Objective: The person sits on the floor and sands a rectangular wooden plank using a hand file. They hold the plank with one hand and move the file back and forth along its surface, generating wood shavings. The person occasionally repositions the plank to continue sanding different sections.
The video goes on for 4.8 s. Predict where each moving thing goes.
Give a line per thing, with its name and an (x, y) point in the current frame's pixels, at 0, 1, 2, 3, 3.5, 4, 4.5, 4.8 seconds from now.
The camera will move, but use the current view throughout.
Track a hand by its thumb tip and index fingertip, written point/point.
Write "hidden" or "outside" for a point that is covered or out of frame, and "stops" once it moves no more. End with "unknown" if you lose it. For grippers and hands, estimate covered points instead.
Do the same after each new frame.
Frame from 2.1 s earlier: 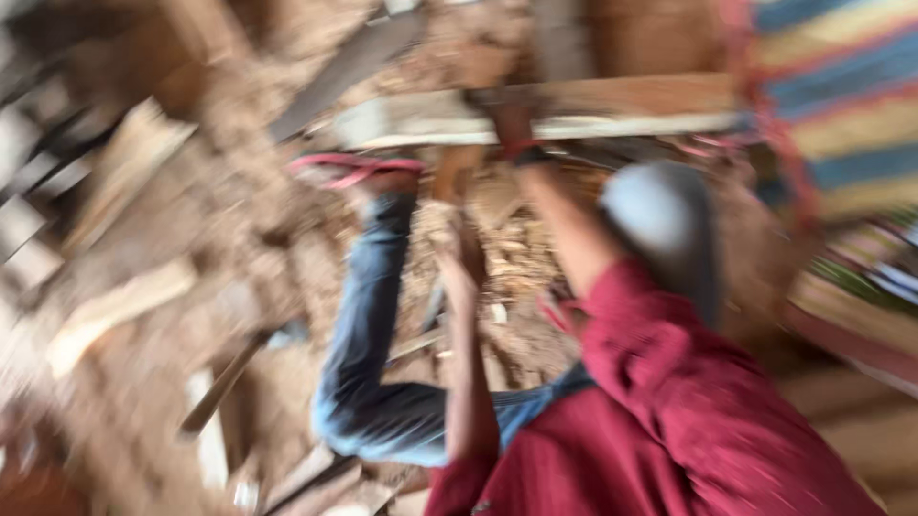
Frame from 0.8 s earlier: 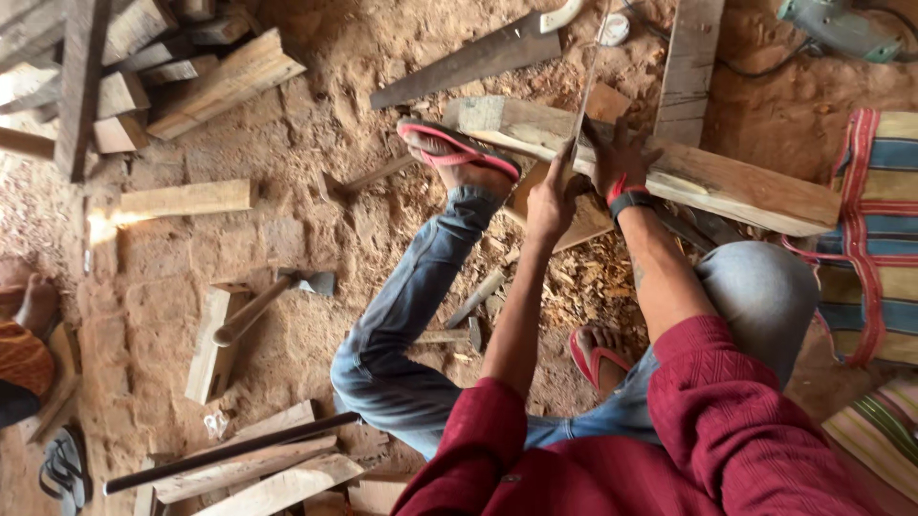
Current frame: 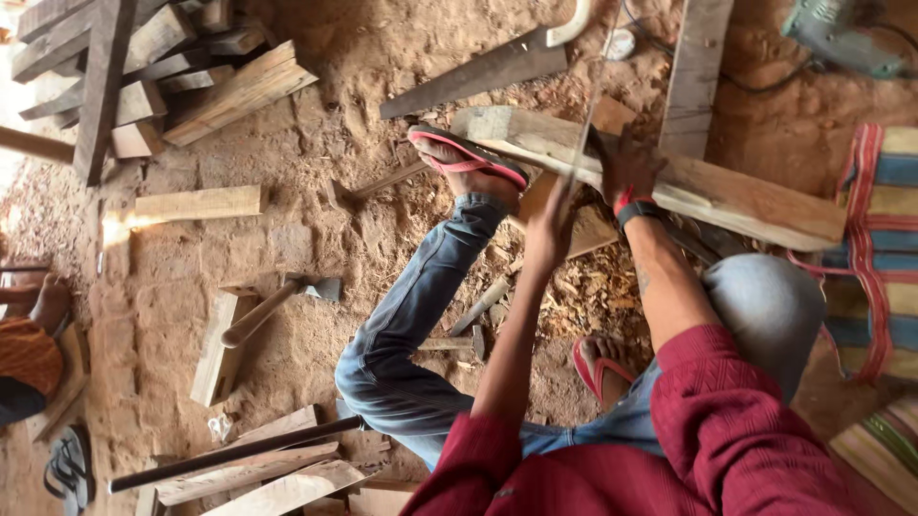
hand saw with wooden handle: (587, 129) (560, 257) (604, 87) (562, 248) (578, 197) (560, 270) (596, 127) (563, 260)
left hand: (576, 218)/(567, 175) (537, 382)/(528, 344) (589, 195)/(580, 150) (543, 381)/(529, 339) (567, 299)/(560, 259) (545, 403)/(539, 362) (582, 231)/(575, 188) (545, 402)/(540, 362)
right hand: (605, 154)/(589, 119) (621, 173)/(603, 127) (613, 157)/(595, 116) (614, 197)/(617, 126) (598, 199)/(617, 118) (597, 202)/(617, 123) (594, 198)/(619, 125) (594, 192)/(620, 116)

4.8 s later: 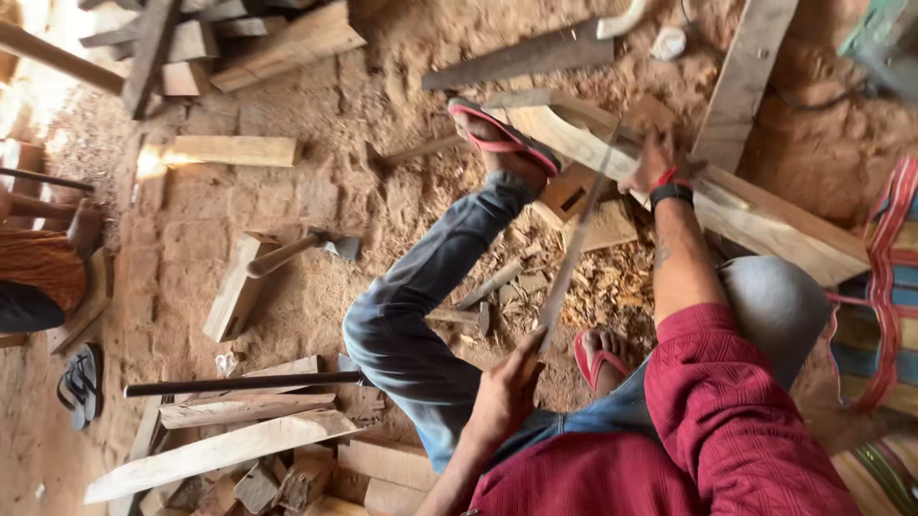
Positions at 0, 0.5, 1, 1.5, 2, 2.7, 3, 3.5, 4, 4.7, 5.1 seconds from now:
hand saw with wooden handle: (577, 241) (576, 231) (586, 224) (571, 253) (568, 257) (583, 219) (593, 192) (554, 279) (601, 169) (594, 182) (603, 162)
long shaped wooden plank: (674, 183) (686, 182) (683, 186) (680, 190) (684, 199) (685, 201) (685, 203) (683, 202) (685, 199) stops
left hand: (538, 374)/(539, 334) (541, 360)/(536, 314) (547, 360)/(543, 313) (539, 381)/(531, 335) (523, 388)/(520, 344) (545, 323)/(549, 282) (551, 307)/(557, 263) (511, 400)/(514, 363) (569, 262)/(573, 223) (552, 280)/(557, 240) (562, 257)/(574, 218)
right hand: (615, 187)/(652, 117) (654, 146)/(648, 115) (660, 157)/(649, 130) (627, 205)/(638, 140) (634, 212)/(669, 163) (639, 208)/(670, 168) (633, 208)/(668, 165) (634, 205)/(665, 158) (634, 201)/(666, 159) (635, 193)/(663, 166) (633, 199)/(666, 157)

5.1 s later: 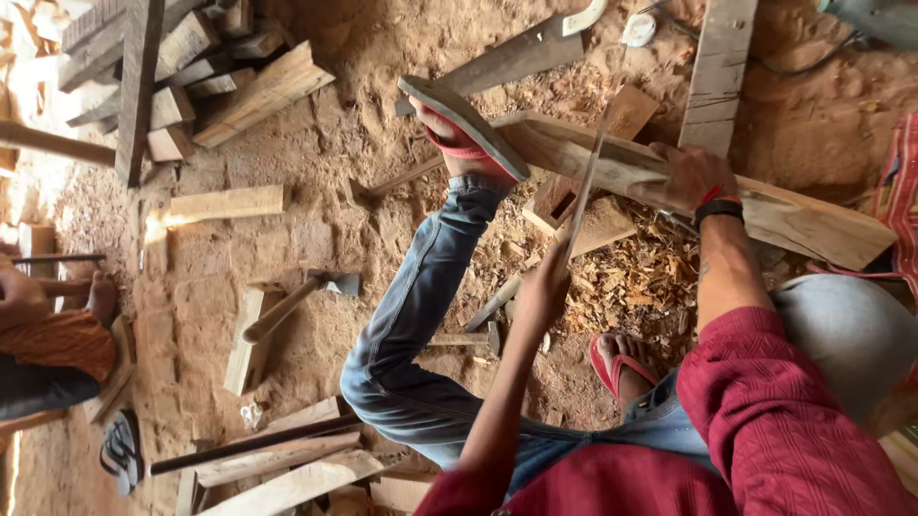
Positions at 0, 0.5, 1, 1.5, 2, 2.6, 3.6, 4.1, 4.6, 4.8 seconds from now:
hand saw with wooden handle: (590, 169) (562, 285) (589, 179) (616, 86) (566, 234) (559, 271) (568, 247) (604, 123) (563, 270) (602, 126)
long shaped wooden plank: (691, 189) (692, 190) (693, 186) (690, 183) (692, 188) (696, 184) (694, 170) (698, 172) stops
left hand: (564, 272)/(569, 231) (534, 411)/(528, 376) (569, 291)/(564, 249) (593, 193)/(591, 154) (542, 345)/(547, 310) (528, 391)/(526, 352) (549, 372)/(537, 328) (586, 233)/(579, 189) (539, 394)/(535, 356) (578, 233)/(579, 194)
right hand: (630, 196)/(658, 146) (630, 200)/(656, 145) (634, 191)/(660, 149) (631, 188)/(657, 142) (630, 190)/(651, 144) (636, 181)/(656, 146) (638, 196)/(676, 125) (650, 186)/(676, 124) stops

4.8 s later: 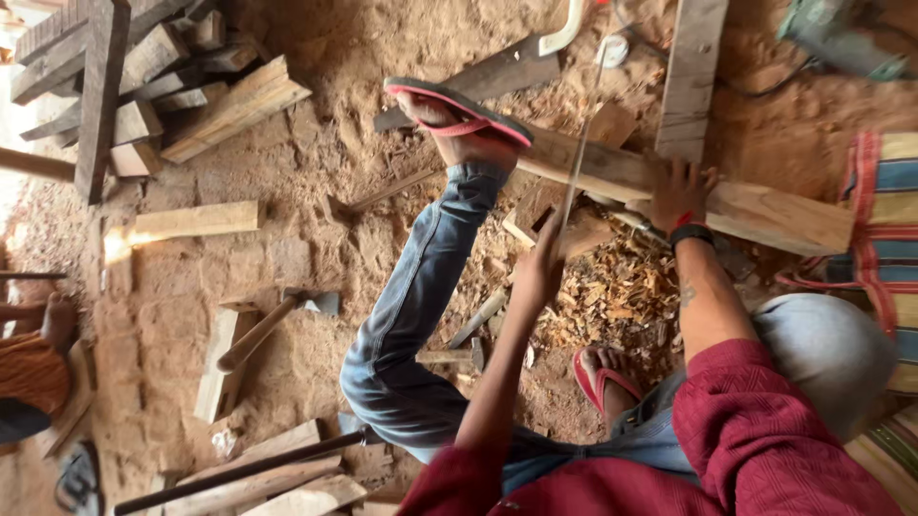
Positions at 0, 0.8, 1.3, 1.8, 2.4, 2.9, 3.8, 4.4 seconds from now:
hand saw with wooden handle: (581, 146) (593, 101) (560, 222) (537, 306) (555, 234) (590, 110) (554, 235) (574, 162)
left hand: (560, 251)/(560, 212) (578, 197)/(571, 155) (533, 342)/(533, 298) (515, 420)/(515, 385) (537, 347)/(534, 303) (570, 208)/(565, 166) (532, 341)/(530, 292) (553, 263)/(551, 221)

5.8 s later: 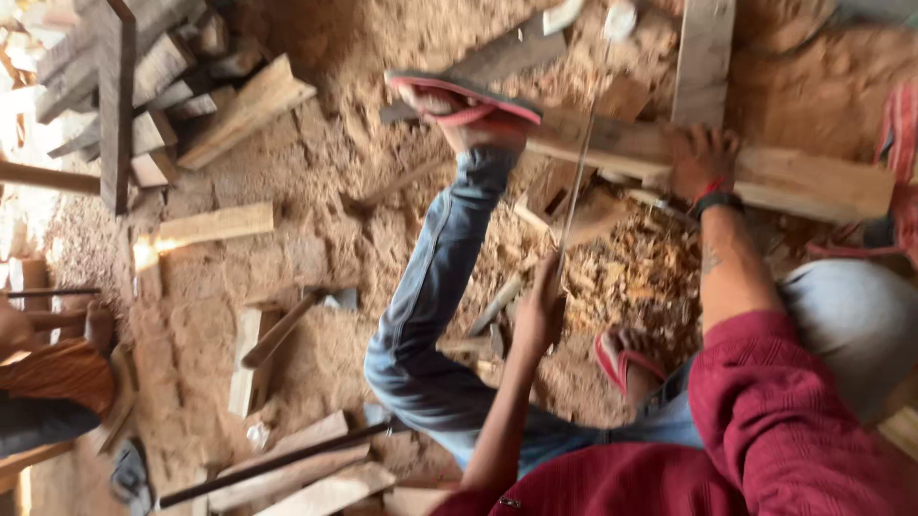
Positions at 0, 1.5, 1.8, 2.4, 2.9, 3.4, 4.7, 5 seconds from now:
hand saw with wooden handle: (579, 172) (550, 266) (552, 258) (584, 140) (555, 272) (580, 163) (561, 214) (564, 221)
long shaped wooden plank: (703, 162) (703, 167) (705, 159) (704, 153) (710, 151) (709, 146) (705, 138) (705, 148)
left hand: (560, 292)/(551, 243) (544, 382)/(529, 338) (539, 383)/(528, 346) (564, 253)/(563, 212) (529, 400)/(527, 366) (562, 282)/(555, 235) (542, 351)/(530, 306) (538, 365)/(529, 321)
right hand: (640, 184)/(659, 120) (646, 179)/(660, 119) (640, 183)/(659, 115) (639, 174)/(661, 112) (644, 167)/(665, 105) (646, 166)/(657, 110) (684, 173)/(693, 105) (678, 181)/(689, 117)

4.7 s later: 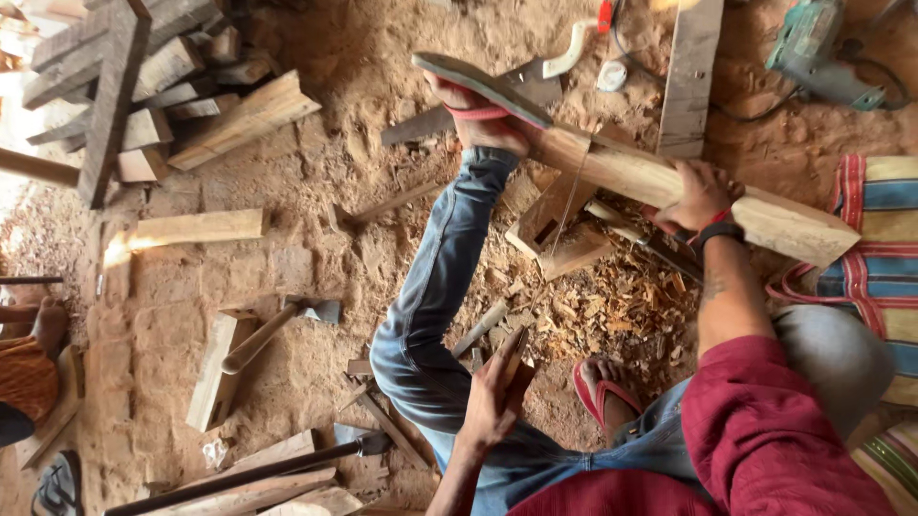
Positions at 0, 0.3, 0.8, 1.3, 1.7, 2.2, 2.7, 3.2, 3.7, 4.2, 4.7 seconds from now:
hand saw with wooden handle: (554, 244) (555, 251) (589, 148) (606, 106) (548, 280) (572, 197) (606, 106) (578, 174) (540, 285) (572, 183) (606, 94)
left hand: (527, 374)/(519, 328) (522, 388)/(516, 344) (565, 244)/(563, 208) (581, 200)/(581, 162) (519, 391)/(518, 360) (539, 294)/(545, 261) (578, 192)/(583, 154) (550, 277)/(546, 242) (507, 397)/(504, 358) (541, 291)/(539, 249) (579, 179)/(582, 141)

